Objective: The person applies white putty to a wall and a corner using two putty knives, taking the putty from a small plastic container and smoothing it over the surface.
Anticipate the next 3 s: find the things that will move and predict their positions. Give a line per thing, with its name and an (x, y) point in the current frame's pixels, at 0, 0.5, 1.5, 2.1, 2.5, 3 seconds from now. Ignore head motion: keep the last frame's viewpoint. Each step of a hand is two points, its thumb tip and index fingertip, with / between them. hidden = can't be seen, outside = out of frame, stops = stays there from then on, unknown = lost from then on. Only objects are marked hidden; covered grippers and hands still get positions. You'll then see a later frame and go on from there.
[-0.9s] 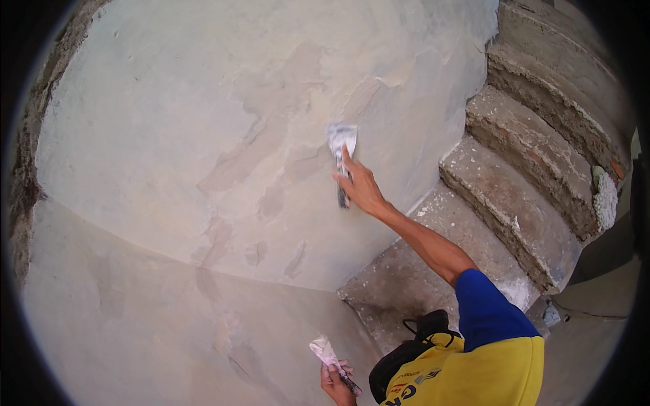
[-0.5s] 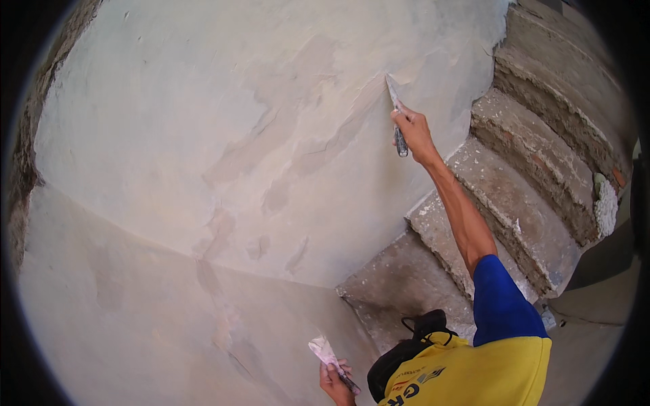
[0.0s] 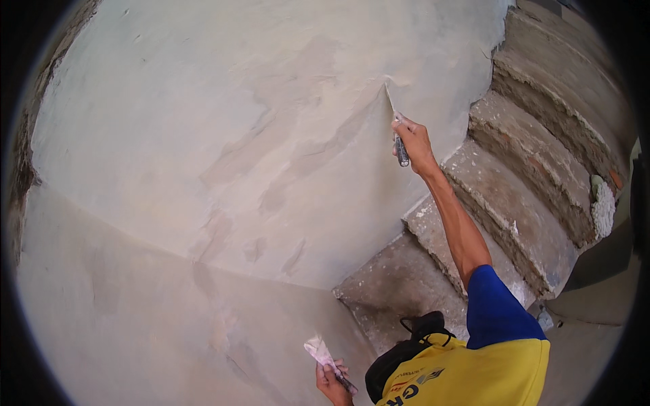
metal putty knife with dark handle: (397, 125) (391, 111) (375, 146) (363, 139) (334, 175) (366, 136)
right hand: (388, 129)/(386, 121) (386, 107)/(390, 97) (364, 145)/(368, 132) (358, 140)/(364, 124) (333, 177)/(337, 157) (361, 134)/(366, 120)

